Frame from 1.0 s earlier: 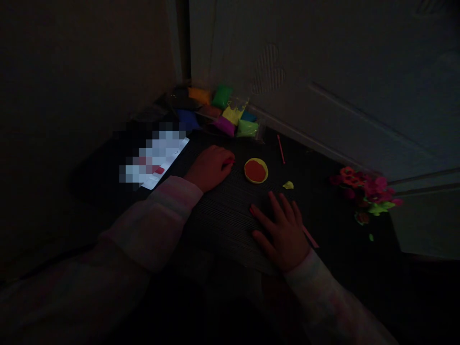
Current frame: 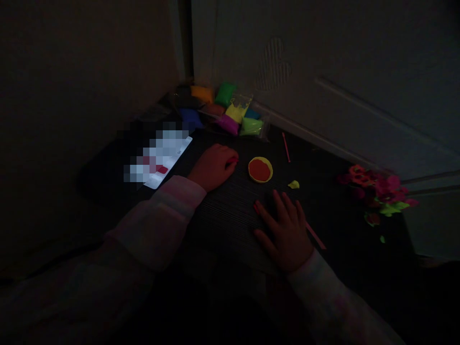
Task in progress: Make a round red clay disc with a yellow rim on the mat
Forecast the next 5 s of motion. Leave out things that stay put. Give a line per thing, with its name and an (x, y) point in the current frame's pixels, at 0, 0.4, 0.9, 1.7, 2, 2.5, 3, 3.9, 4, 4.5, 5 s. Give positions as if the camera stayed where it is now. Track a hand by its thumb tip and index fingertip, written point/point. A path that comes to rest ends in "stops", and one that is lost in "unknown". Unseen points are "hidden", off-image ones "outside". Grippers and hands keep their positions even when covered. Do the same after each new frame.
small red clay strip: (257, 203) (256, 208) hidden hidden (260, 198) (258, 198) (258, 196) (258, 198) (258, 198) (259, 195) (260, 193)
right hand: (253, 234)/(253, 207) (258, 233)/(258, 206) (252, 233)/(254, 206) (250, 230)/(253, 203) (251, 229)/(253, 203) (251, 229)/(252, 203) (251, 228)/(252, 201) (259, 224)/(258, 201) (257, 223)/(255, 199) (256, 222)/(256, 196) (259, 219)/(258, 195)

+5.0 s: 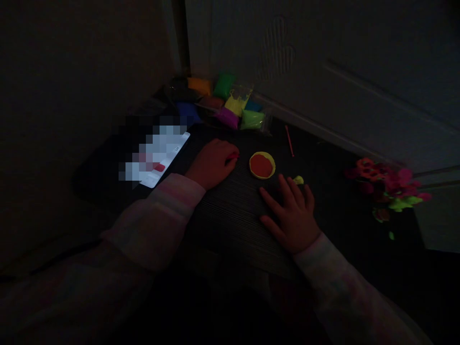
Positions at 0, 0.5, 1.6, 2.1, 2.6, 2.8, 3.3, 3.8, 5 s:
small red clay strip: (261, 190) (260, 194) (263, 205) hidden hidden hidden hidden (255, 205) hidden
right hand: (260, 216)/(259, 191) (266, 203)/(270, 196) (255, 234)/(259, 207) (252, 231)/(256, 205) (252, 230)/(256, 203) (251, 231)/(255, 203) (252, 228)/(256, 200) (253, 229)/(254, 200) (256, 225)/(260, 197)

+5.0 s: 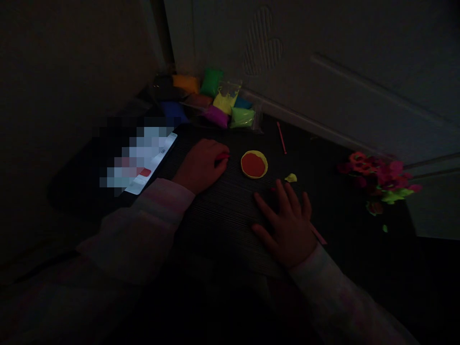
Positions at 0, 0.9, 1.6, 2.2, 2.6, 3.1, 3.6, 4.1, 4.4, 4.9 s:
small red clay strip: hidden (253, 200) (255, 195) (257, 191) (255, 193) (253, 197) (250, 200) (250, 200) (252, 207) hidden
left hand: (226, 161)/(228, 154) (226, 161)/(228, 155) (227, 161)/(229, 156) (227, 161)/(229, 155) (227, 161)/(229, 155) (222, 154)/(222, 145) (212, 147)/(204, 125) (215, 150)/(215, 133) stops
right hand: (250, 227)/(253, 198) (257, 224)/(258, 197) (247, 227)/(248, 199) (248, 223)/(251, 195) (247, 223)/(249, 194) (247, 223)/(248, 196) (257, 213)/(259, 197) (255, 210)/(256, 208) (249, 227)/(255, 206) (241, 231)/(249, 204)

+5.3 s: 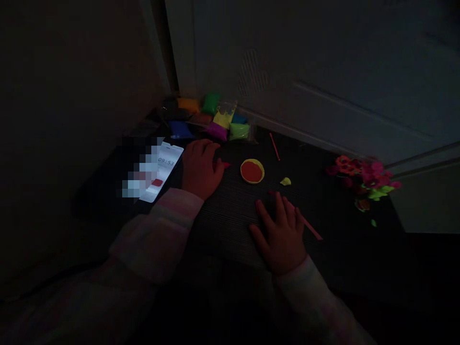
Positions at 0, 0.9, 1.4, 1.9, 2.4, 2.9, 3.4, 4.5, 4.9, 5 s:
pink plastic clay knife: (308, 223) (308, 223) (308, 223) (308, 223) (303, 217) (298, 214) (268, 214) (260, 208) stops
small red clay strip: hidden hidden hidden (273, 203) (255, 206) (258, 209) (248, 213) hidden hidden hidden
left hand: (219, 160)/(220, 147) (220, 160)/(221, 149) (228, 166)/(232, 161) (267, 209)/(275, 205) (247, 205)/(251, 200) (251, 207)/(251, 207) (239, 219)/(243, 211) (242, 210)/(245, 209) (241, 216)/(248, 211) (241, 215)/(247, 213)
right hand: (248, 226)/(255, 203) (244, 230)/(252, 204) (261, 233)/(263, 205) (280, 239)/(272, 208) (303, 222)/(301, 208) (300, 217)/(298, 217) (277, 224)/(270, 219) (271, 216)/(262, 212) (273, 221)/(263, 216) (274, 220)/(263, 216)

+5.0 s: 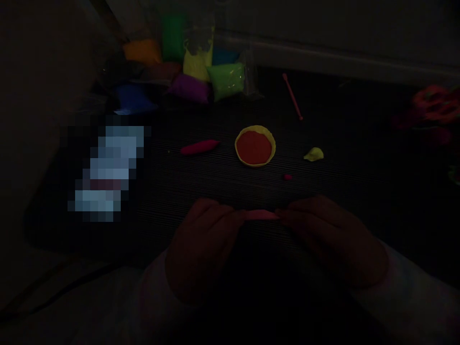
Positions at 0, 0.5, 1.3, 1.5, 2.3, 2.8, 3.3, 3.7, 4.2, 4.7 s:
pink plastic clay knife: (272, 215) (270, 214) (257, 213) (256, 213) (253, 213) (267, 215) (279, 226) (278, 213) (274, 208) (258, 205)
small red clay strip: hidden hidden hidden hidden hidden hidden (260, 221) (250, 223) (243, 218) (240, 218)
left hand: (239, 223)/(250, 216) (239, 221)/(246, 215) (248, 234)/(253, 223) (247, 235)/(252, 222) (245, 240)/(254, 221) (225, 224)/(230, 206) (247, 216)/(255, 206) (246, 221)/(253, 220) (226, 226)/(237, 219) (219, 212)/(232, 200)
right hand: (295, 224)/(277, 217) (290, 224)/(275, 217) (272, 233)/(260, 215) (271, 236)/(261, 217) (273, 232)/(260, 216) (288, 222)/(277, 215) (290, 234)/(281, 231) (293, 226)/(286, 221) (294, 223)/(284, 214) (286, 225)/(268, 210)

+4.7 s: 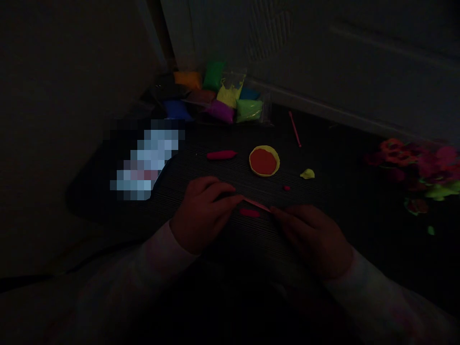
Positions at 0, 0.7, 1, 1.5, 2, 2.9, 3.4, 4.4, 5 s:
pink plastic clay knife: (263, 206) (261, 213) (258, 215) (263, 209) (277, 223) (278, 234) (317, 213) (324, 215) (324, 215)
small red clay strip: (249, 213) hidden hidden hidden (259, 222) (256, 226) (251, 204) (248, 196) (248, 196)
left hand: (233, 205)/(244, 198) (237, 206)/(243, 203) (239, 216)/(247, 213) (230, 214)/(240, 203) (249, 223)/(254, 213) (255, 220)/(260, 218) (251, 205)/(255, 201) (239, 212)/(248, 206) (242, 212)/(248, 205)
right hand: (283, 224)/(269, 211) (279, 223)/(263, 214) (278, 226)/(263, 217) (285, 221)/(268, 210) (298, 228)/(287, 228) (303, 246)/(286, 246) (337, 232)/(328, 224) (257, 211)/(245, 196) (259, 211)/(250, 194)

